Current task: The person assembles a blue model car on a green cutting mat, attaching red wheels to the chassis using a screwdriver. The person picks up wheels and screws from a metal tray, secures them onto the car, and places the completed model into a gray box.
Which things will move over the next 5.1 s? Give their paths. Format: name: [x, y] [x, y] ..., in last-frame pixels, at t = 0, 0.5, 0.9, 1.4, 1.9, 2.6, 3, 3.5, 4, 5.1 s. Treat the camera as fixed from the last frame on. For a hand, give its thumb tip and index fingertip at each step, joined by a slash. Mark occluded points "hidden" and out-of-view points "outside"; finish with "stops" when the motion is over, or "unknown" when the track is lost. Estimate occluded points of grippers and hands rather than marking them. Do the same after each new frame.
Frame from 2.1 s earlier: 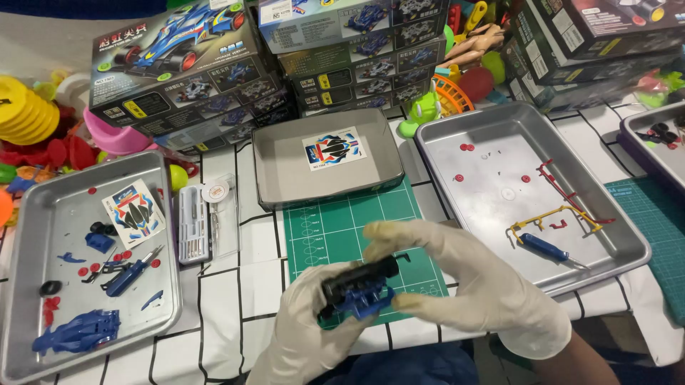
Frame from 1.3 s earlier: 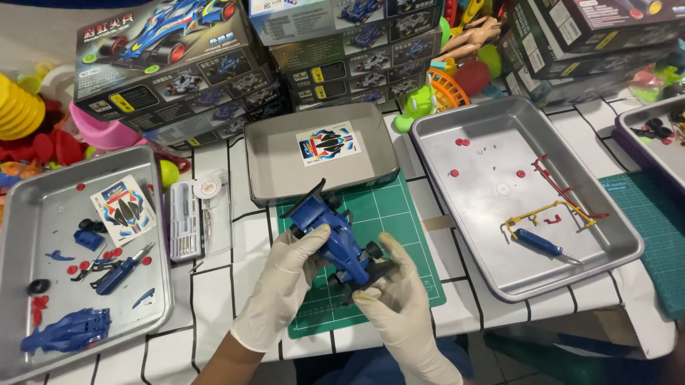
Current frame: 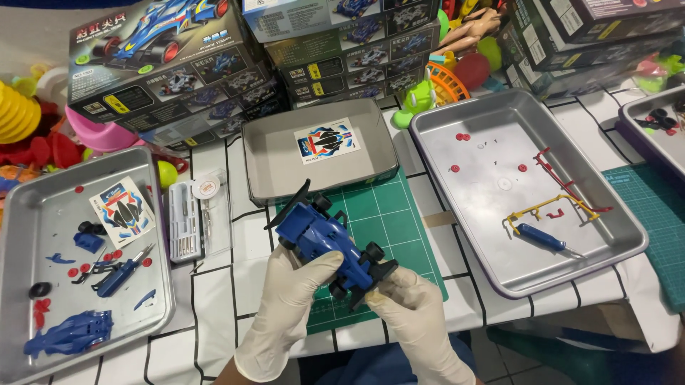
blue model car: [329, 246] [341, 249] [348, 252] [353, 267] [350, 266] [337, 270] [329, 259] [319, 248] [318, 264] [322, 265]
left hand: [340, 255]/[321, 228] [328, 250]/[324, 238] [300, 301]/[267, 274] [368, 264]/[364, 264] [362, 267]/[361, 263] [319, 294]/[363, 258] [326, 290]/[345, 240] [327, 285]/[321, 231] [325, 263]/[332, 235] [336, 259]/[312, 216]
right hand: [368, 296]/[370, 272] [393, 276]/[392, 285] [404, 261]/[400, 270] [386, 260]/[377, 259] [387, 259]/[377, 244] [432, 287]/[417, 268] [578, 238]/[576, 216] [617, 201]/[612, 185] [593, 193]/[586, 183] [460, 171]/[454, 169]

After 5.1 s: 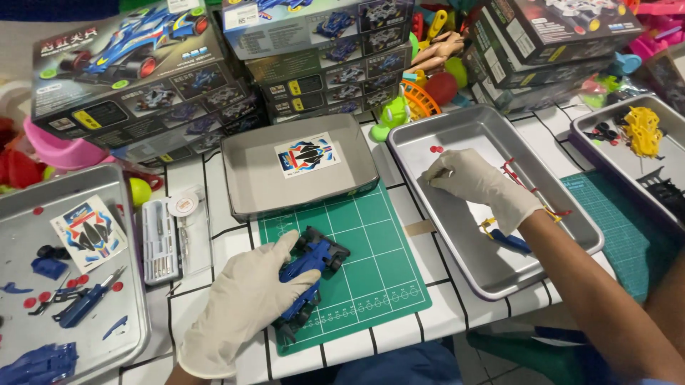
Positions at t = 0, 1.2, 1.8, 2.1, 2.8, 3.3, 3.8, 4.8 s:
small red wheel: hidden [350, 251] [344, 251] [344, 251] [352, 265] stops
left hand: [318, 273]/[293, 230] [308, 267]/[294, 215] [307, 264]/[296, 215] [308, 265]/[296, 216] [308, 264]/[297, 214] [314, 268]/[308, 219] [318, 269]/[310, 220] [323, 272]/[320, 230]
right hand: [432, 182]/[427, 181] [351, 258]/[352, 245] [346, 259]/[345, 241] [345, 260]/[343, 241] [470, 202]/[461, 192] [476, 171]/[467, 167] [473, 171]/[462, 168] [372, 274]/[370, 257]

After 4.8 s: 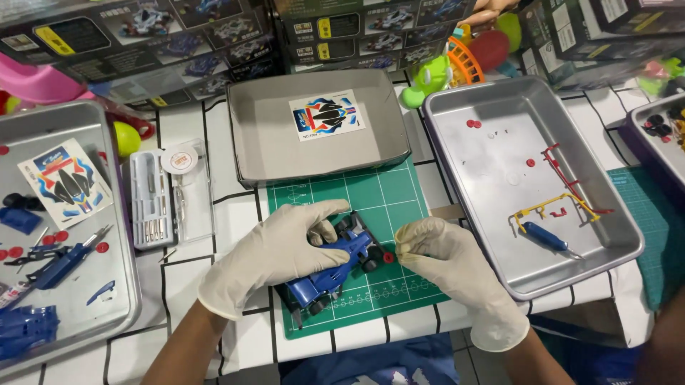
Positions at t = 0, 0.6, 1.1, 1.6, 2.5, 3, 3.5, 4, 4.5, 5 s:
blue-handled screwdriver: [550, 240] [550, 240] [550, 240] [550, 240] [550, 240] [550, 240] [550, 240] [550, 240] [550, 240] [536, 233]
tiny metal screw: [398, 249] [389, 251] [387, 252] [387, 251] [380, 252] [379, 253] [381, 253] [381, 253] [381, 267] [381, 267]
right hand: [399, 260]/[399, 241] [396, 259]/[393, 245] [393, 261]/[391, 247] [393, 259]/[391, 245] [390, 262]/[389, 253] [386, 262]/[374, 244] [389, 260]/[383, 244] [392, 260]/[381, 233] [400, 270]/[393, 237] [543, 227]/[549, 215]

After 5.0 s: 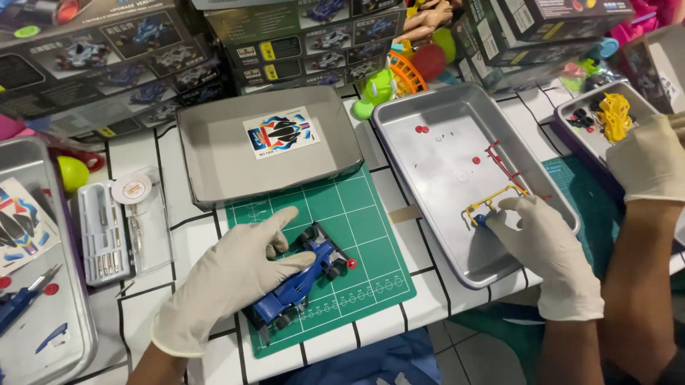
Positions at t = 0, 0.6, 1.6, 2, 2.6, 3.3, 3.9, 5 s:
blue model car: [296, 283] [297, 266] [302, 260] stops
blue-handled screwdriver: [489, 225] [529, 208] [369, 254] [370, 257] [365, 263] [367, 275] [377, 274] [377, 278]
left hand: [313, 257]/[298, 221] [323, 284]/[321, 221] [336, 265]/[332, 248] [337, 268]/[331, 248] stops
right hand: [493, 219]/[498, 207] [523, 218]/[531, 207] [368, 263]/[364, 256] [370, 264]/[365, 255] [355, 274]/[356, 260] [361, 283]/[354, 273] [363, 283]/[360, 278] [365, 285]/[357, 280]

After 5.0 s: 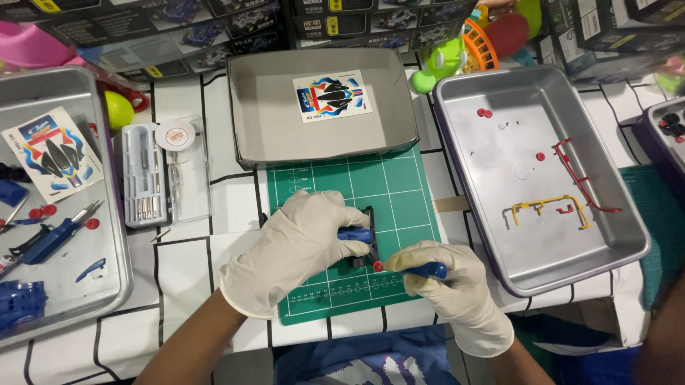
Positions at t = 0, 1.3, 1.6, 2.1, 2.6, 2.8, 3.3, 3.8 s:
blue-handled screwdriver: [421, 271] [414, 267] [414, 273] [540, 230] [511, 248] stops
left hand: [371, 256]/[366, 228] [370, 254]/[365, 227] [371, 254]/[364, 229] [372, 256]/[367, 230] [369, 256]/[369, 228] [371, 260]/[373, 207] [374, 260]/[354, 223] [372, 256]/[354, 218]
right hand: [406, 276]/[398, 269] [395, 272]/[398, 264] [391, 282]/[419, 271] [533, 241]/[537, 221] [515, 266]/[519, 259] [551, 211]/[536, 207] [510, 124]/[510, 116] [528, 125]/[520, 117]

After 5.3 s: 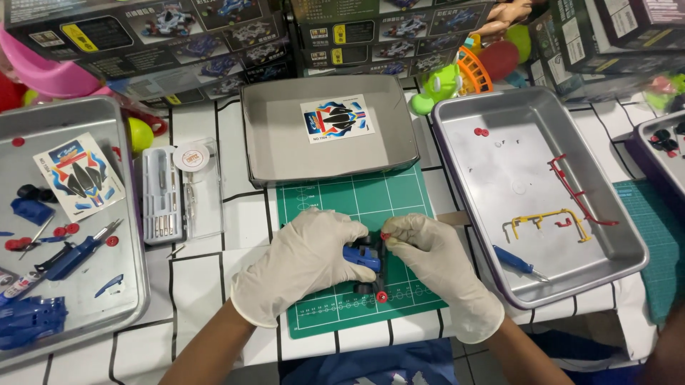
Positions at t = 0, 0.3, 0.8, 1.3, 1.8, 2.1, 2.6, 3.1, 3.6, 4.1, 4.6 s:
left hand: [375, 281]/[367, 241] [376, 280]/[366, 239] [375, 279]/[366, 241] [379, 289]/[358, 245] [375, 282]/[365, 240] [382, 286]/[374, 248] [386, 292]/[375, 247] [385, 285]/[372, 244] [375, 293]/[366, 256] stops
right hand: [387, 243]/[384, 227] [387, 240]/[383, 229] [384, 242]/[381, 228] [383, 252]/[385, 231] [549, 257]/[530, 243] [546, 166]/[533, 158] [513, 137]/[515, 125] [513, 143]/[521, 122] [401, 260]/[404, 247] [393, 253]/[397, 242] [391, 251]/[390, 240]

